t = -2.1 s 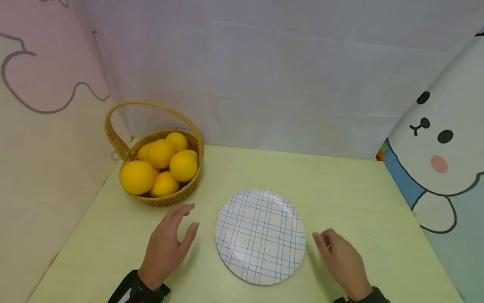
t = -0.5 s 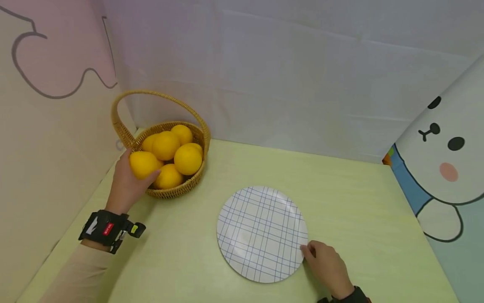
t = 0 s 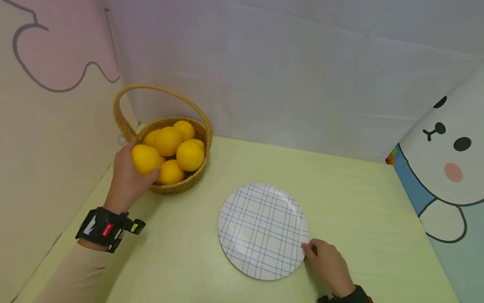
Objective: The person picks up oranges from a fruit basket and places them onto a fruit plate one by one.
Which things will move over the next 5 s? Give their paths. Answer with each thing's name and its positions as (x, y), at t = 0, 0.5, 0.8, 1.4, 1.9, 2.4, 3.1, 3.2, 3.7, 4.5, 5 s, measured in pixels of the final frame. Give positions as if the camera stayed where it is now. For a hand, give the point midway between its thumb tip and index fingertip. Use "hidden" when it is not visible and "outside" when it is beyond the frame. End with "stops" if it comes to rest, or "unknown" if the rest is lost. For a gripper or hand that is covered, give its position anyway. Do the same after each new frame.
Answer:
yellow orange: (145, 160) (185, 166) (219, 174) (268, 192) (288, 200) (293, 201) (294, 203) (294, 203) stops
left hand: (145, 154) (190, 164) (225, 173) (274, 192) (295, 201) (300, 203) (303, 207) (303, 207) (306, 201) (237, 160) (197, 141)

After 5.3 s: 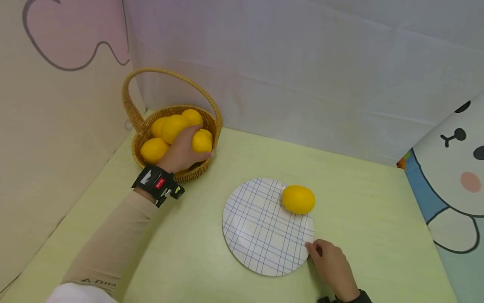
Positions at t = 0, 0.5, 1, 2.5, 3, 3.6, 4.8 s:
yellow orange: (199, 144) (199, 143) (198, 142) (274, 196) (293, 215) (302, 227) (304, 229)
left hand: (205, 140) (206, 142) (204, 139) (283, 199) (300, 219) (309, 231) (310, 231)

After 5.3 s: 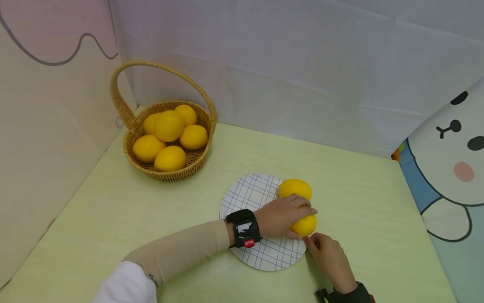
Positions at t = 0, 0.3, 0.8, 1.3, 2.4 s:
left hand: (308, 225) (310, 226) (311, 225) (302, 215) (190, 117)

